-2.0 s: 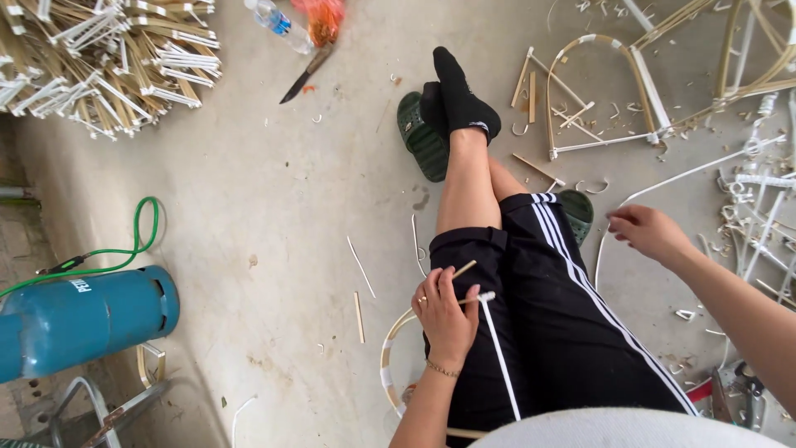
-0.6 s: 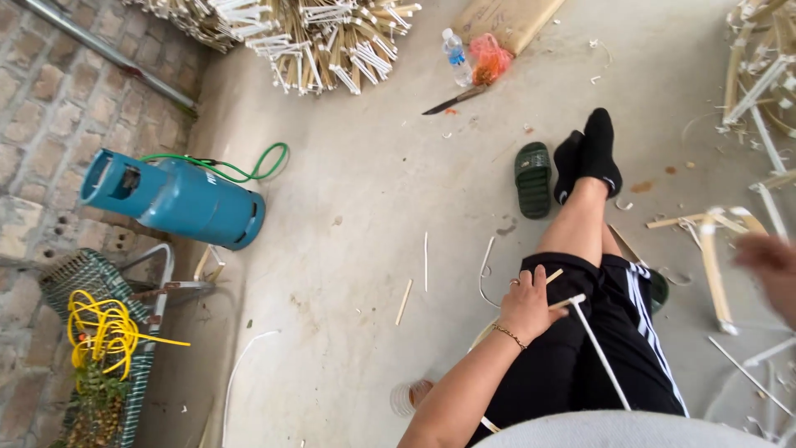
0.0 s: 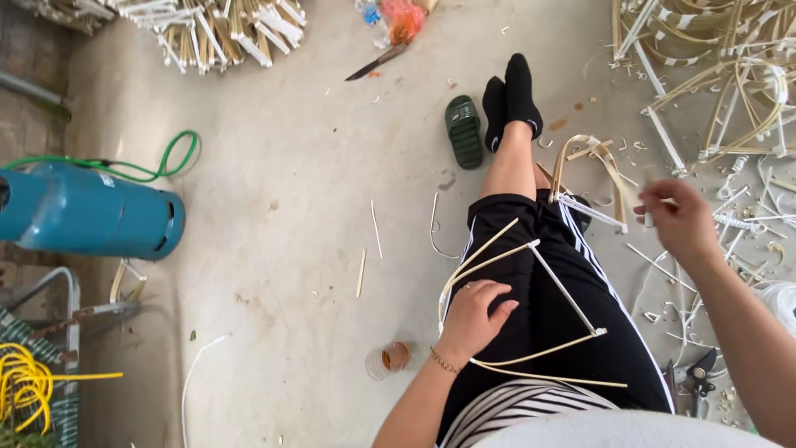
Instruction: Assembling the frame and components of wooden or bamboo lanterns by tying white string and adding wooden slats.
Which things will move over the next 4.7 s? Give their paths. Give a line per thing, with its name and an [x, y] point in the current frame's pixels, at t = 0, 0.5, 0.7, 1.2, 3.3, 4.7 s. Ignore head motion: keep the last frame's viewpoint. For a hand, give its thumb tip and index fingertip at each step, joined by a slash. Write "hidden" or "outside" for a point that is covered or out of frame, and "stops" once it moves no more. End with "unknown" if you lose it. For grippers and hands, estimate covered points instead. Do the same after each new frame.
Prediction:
bamboo arch frame with white crossbar: [516, 305] [521, 297] [521, 297] [521, 297] [521, 297] [538, 248]
white wrapped crossbar with loose tie strip: [647, 205] [572, 316] [545, 293] [588, 335] hidden [551, 312]
short bamboo offcut: [622, 189] [464, 304] [486, 309] [547, 320] [408, 262] [408, 262]
thin bamboo offcut: hidden hidden [573, 324] [565, 441] hidden [402, 236]
left hand: [514, 303]/[506, 288] [560, 289]/[579, 259] [541, 309]/[552, 289] [516, 432]/[496, 427] [462, 237]/[450, 210] [512, 245]/[522, 231]
right hand: [650, 200]/[647, 192] [580, 293]/[564, 278] [572, 327]/[559, 304] [608, 444]/[607, 431] unknown

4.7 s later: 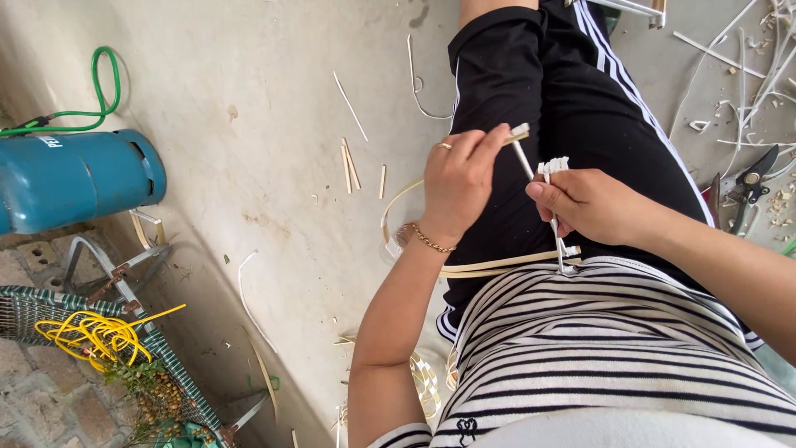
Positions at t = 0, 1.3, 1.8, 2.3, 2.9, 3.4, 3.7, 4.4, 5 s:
bamboo arch frame with white crossbar: [479, 205] [471, 254] [471, 259] [472, 245] [486, 240] [479, 245] [475, 245] [472, 243] [466, 249]
white wrapped crossbar with loose tie strip: [556, 218] [564, 237] [561, 239] [598, 242] [573, 243] [567, 238] [563, 223] [538, 208] [509, 183]
left hand: [494, 148]/[503, 127] [559, 209]/[547, 194] [550, 208]/[542, 198] [546, 194]/[546, 161] [591, 229]/[587, 199] [574, 209]/[568, 199] [579, 212]/[567, 206] [559, 212]/[546, 207] [541, 171]/[530, 172]
right hand: [533, 187]/[550, 217] [545, 220]/[550, 226] [627, 168]/[613, 170] [662, 183]/[647, 203] [600, 164]/[587, 177] [594, 139]/[579, 148] [706, 29]/[668, 58] [578, 192]/[569, 180] [551, 186]/[554, 169]

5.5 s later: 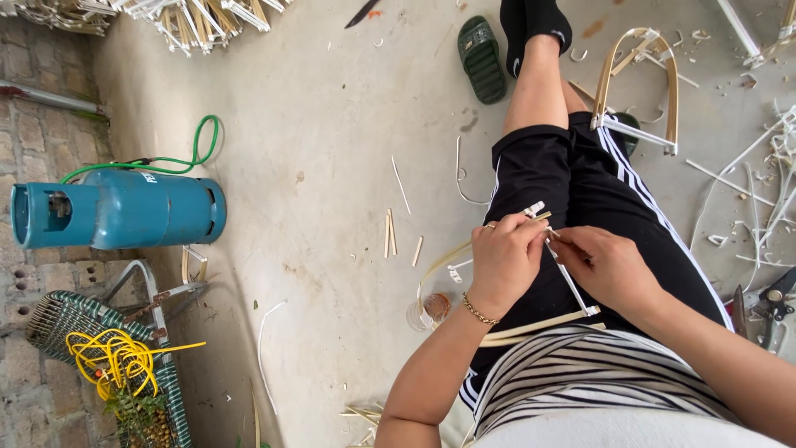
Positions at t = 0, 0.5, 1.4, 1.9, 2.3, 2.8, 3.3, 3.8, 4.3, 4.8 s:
bamboo arch frame with white crossbar: [500, 280] [506, 283] [497, 278] [510, 266] [502, 278] [506, 282] stops
white wrapped crossbar with loose tie strip: [504, 251] [514, 241] [505, 244] [573, 261] [581, 307] [576, 314] [576, 313] [572, 310] [578, 305] [582, 307]
left hand: [543, 235]/[545, 224] [535, 221]/[534, 213] [517, 216]/[520, 207] [498, 213]/[492, 184] [553, 237]/[564, 222] [567, 263]/[572, 221] [564, 260]/[577, 236] [561, 267]/[579, 250] [562, 251]/[580, 241] [573, 257]/[579, 242]
right hand: [555, 249]/[556, 235] [526, 239]/[530, 244] [512, 237]/[527, 231] [563, 232]/[570, 241] [563, 280]/[567, 281] [558, 283]/[572, 282] [561, 281]/[569, 275] [574, 254]/[567, 240] [582, 253]/[567, 257] [581, 257]/[565, 261]

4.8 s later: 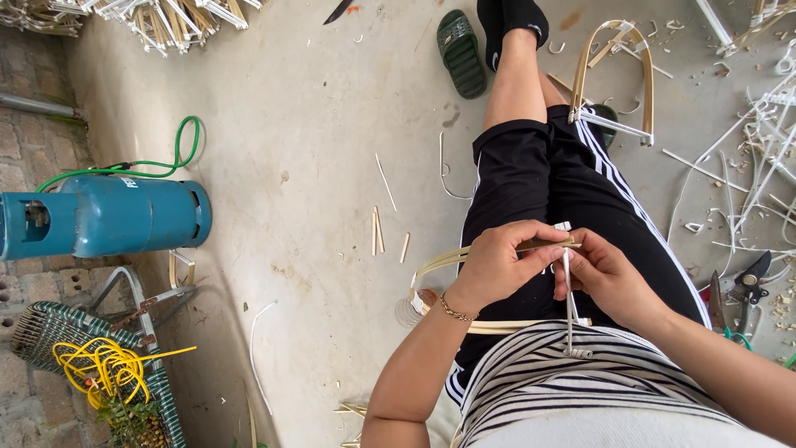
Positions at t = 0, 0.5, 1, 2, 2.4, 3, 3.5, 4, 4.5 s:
bamboo arch frame with white crossbar: [495, 279] [498, 281] [497, 281] [495, 278] [494, 277] [493, 277] [495, 278] [505, 287] [487, 262]
white wrapped crossbar with loose tie strip: [570, 301] [564, 304] [561, 305] [560, 304] [561, 303] [562, 299] [563, 300] [568, 290] [561, 239]
right hand: [569, 251]/[553, 255] [564, 257]/[560, 248] [567, 257]/[567, 245] [573, 263]/[573, 252] [575, 259]/[576, 247] [576, 258]/[574, 248] [578, 255]/[576, 242] [580, 252]/[580, 244] [574, 219]/[576, 219]

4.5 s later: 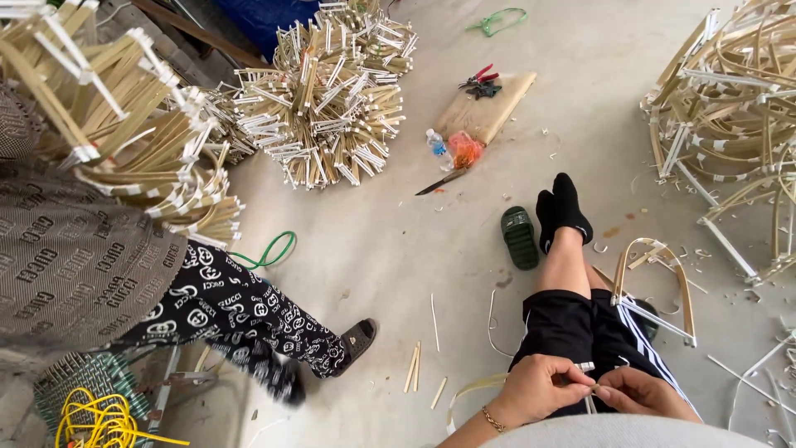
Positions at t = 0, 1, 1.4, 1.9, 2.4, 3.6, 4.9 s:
bamboo arch frame with white crossbar: [516, 398] [521, 415] [528, 422] [530, 434] [520, 429] [526, 431] [527, 436]
white wrapped crossbar with loose tie strip: [588, 402] outside outside outside [593, 431] outside outside
left hand: [589, 391]/[587, 386] [571, 398]/[581, 395] [582, 400]/[580, 385] [588, 408]/[587, 402] [586, 414]/[584, 411] [584, 403]/[593, 401] [589, 412]/[594, 398]
right hand: [601, 389]/[603, 390] [605, 415]/[578, 387] [596, 385]/[585, 372] [593, 385]/[575, 368] [635, 343]/[631, 324] [606, 426]/[617, 412] [622, 409]/[595, 389]

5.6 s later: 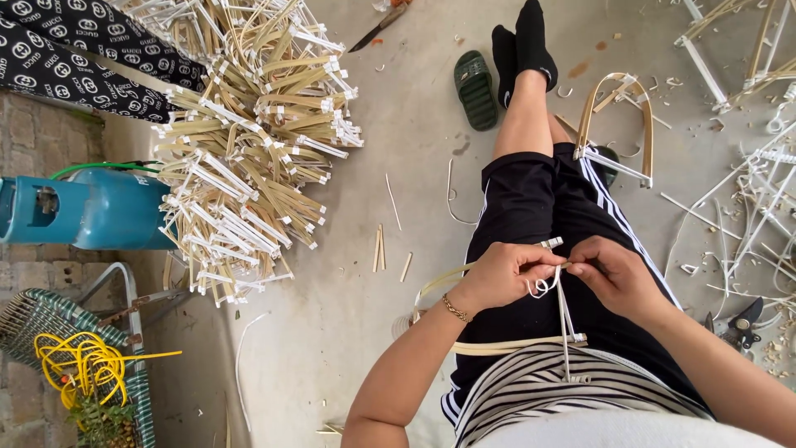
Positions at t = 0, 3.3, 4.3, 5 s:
bamboo arch frame with white crossbar: [498, 299] hidden [569, 326] [579, 342]
white wrapped crossbar with loose tie strip: [563, 324] hidden [642, 359] [650, 363]
right hand: [574, 268]/[576, 262] [625, 237]/[610, 235] [658, 323]/[664, 334] [665, 310]/[662, 322]

